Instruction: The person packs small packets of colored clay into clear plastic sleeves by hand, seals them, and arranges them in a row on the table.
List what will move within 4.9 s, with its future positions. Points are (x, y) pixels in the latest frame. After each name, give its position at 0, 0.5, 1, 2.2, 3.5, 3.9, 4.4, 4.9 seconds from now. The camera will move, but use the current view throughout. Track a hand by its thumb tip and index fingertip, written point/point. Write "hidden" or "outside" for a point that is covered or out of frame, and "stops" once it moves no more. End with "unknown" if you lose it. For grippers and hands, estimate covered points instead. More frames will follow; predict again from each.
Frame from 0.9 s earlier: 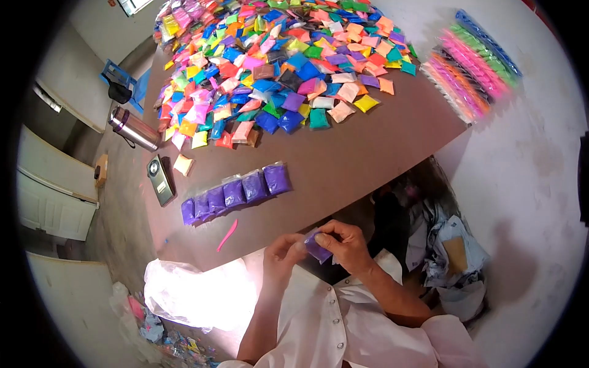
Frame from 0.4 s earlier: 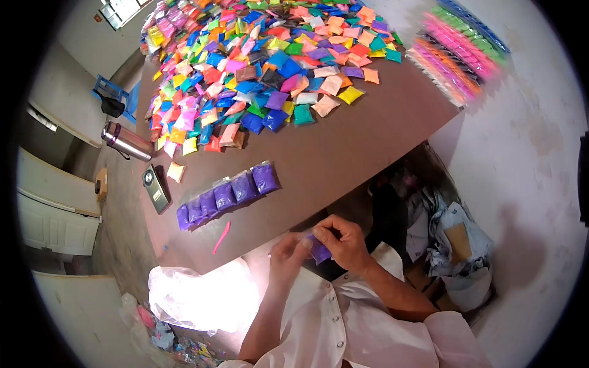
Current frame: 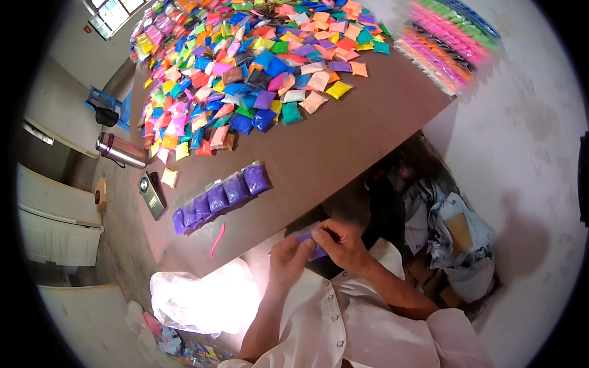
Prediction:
small clear packet of purple clay: (313, 245) (317, 237) (319, 231) (320, 241) (327, 259) (328, 251) (327, 247) (339, 245)
left hand: (312, 242)/(316, 234) (318, 243)/(321, 245) (326, 243)/(328, 244) (316, 244)/(317, 245) (319, 254)/(320, 252) (328, 259)/(329, 255) (331, 260)/(327, 254) (334, 256)/(328, 247)
right hand: (317, 232)/(316, 233) (322, 228)/(321, 230) (325, 227)/(322, 229) (326, 238)/(321, 237) (330, 255)/(327, 252) (335, 249)/(332, 246) (336, 249)/(336, 240) (346, 245)/(341, 242)

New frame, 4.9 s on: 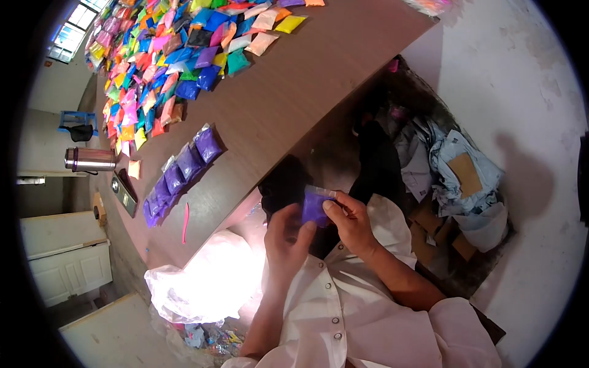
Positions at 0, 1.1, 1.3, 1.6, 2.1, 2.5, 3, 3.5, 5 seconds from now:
small clear packet of purple clay: (317, 206) (310, 219) (310, 222) (310, 227) (312, 231) (306, 222) (302, 218) (301, 212) (308, 228)
left hand: (311, 222)/(303, 212) (306, 224)/(305, 217) (302, 224)/(301, 214) (300, 221)/(301, 219) (303, 219)/(303, 219) (299, 220)/(300, 219) (298, 223)/(300, 224) (299, 225)/(300, 220) (302, 233)/(303, 229)
right hand: (325, 206)/(319, 203) (312, 218)/(307, 211) (311, 219)/(306, 213) (309, 222)/(305, 214) (314, 219)/(309, 217) (311, 224)/(307, 214) (310, 225)/(305, 213) (310, 222)/(305, 207) (313, 229)/(306, 219)

